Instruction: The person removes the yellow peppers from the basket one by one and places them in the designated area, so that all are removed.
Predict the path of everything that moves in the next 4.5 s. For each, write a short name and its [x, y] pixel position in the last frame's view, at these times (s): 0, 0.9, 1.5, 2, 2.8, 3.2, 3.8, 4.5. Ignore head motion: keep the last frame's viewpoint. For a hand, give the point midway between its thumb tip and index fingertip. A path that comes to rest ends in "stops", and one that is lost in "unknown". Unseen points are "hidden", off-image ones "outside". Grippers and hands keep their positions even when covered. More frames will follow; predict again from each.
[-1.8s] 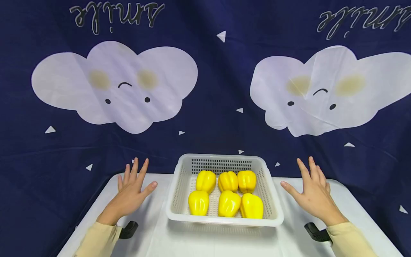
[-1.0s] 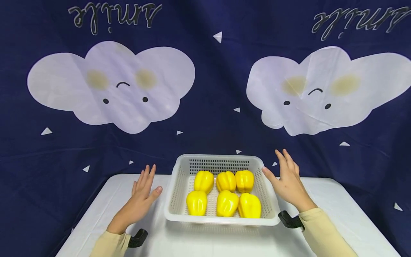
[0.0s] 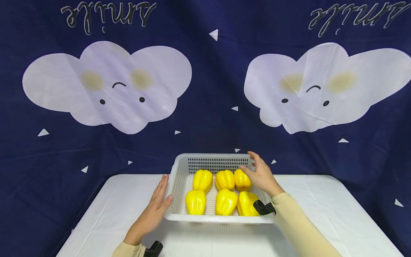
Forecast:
yellow bell pepper: [242, 180] [242, 180] [241, 180] [242, 180] [241, 178] [242, 177] [245, 175] [250, 171]
left hand: [170, 186] [177, 197] [176, 198] unknown
right hand: [246, 159] [237, 170] [237, 176] [239, 179] [239, 178] [240, 175] [243, 173] [249, 171]

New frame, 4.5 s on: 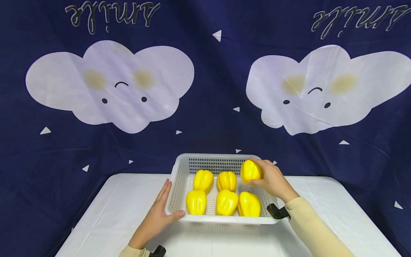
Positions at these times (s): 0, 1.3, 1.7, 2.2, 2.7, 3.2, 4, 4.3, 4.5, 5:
yellow bell pepper: [251, 172] [267, 169] [273, 168] [277, 167] [279, 169] [279, 173] [279, 179] [279, 181] stops
right hand: [250, 171] [268, 169] [273, 168] [277, 167] [279, 169] [279, 173] [277, 177] [277, 179] [278, 181] [278, 182]

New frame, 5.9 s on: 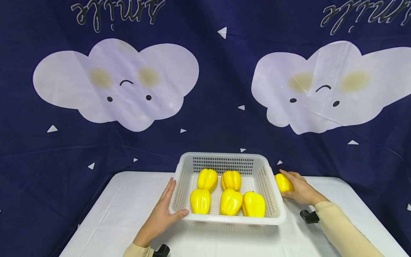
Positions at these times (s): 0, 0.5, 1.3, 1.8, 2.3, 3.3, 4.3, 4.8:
right hand: [281, 183] [285, 179] [282, 166] [270, 162] [255, 161] [235, 167] [229, 176] [231, 180]

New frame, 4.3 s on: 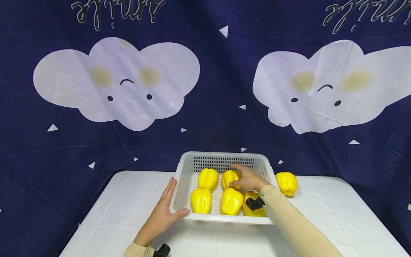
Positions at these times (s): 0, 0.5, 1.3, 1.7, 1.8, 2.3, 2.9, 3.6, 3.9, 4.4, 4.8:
yellow bell pepper: [231, 180] [231, 180] [231, 179] [232, 179] [232, 178] [230, 175] [233, 172] [240, 170] [245, 170] [255, 172] [266, 173]
right hand: [230, 175] [232, 179] [232, 179] [231, 179] [230, 178] [229, 174] [232, 172] [240, 170] [246, 170] [256, 173] [268, 173]

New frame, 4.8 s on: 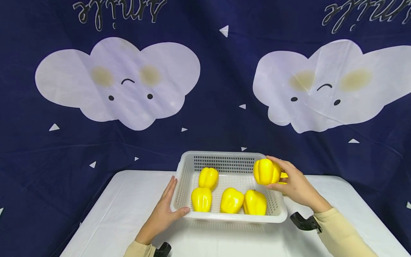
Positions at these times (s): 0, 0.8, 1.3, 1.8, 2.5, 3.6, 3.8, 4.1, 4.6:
yellow bell pepper: [266, 172] [282, 174] [292, 175] [299, 175] [307, 176] [312, 180] [311, 182] [310, 184] [310, 185]
right hand: [268, 172] [284, 174] [294, 176] [301, 175] [307, 177] [313, 181] [313, 183] [311, 185] [311, 186]

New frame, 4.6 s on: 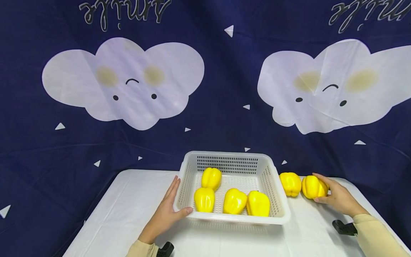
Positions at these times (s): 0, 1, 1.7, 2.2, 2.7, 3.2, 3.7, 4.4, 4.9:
right hand: [315, 188] [314, 187] [314, 186] [317, 186] [320, 180] [308, 171] [289, 167] [262, 164] [247, 164]

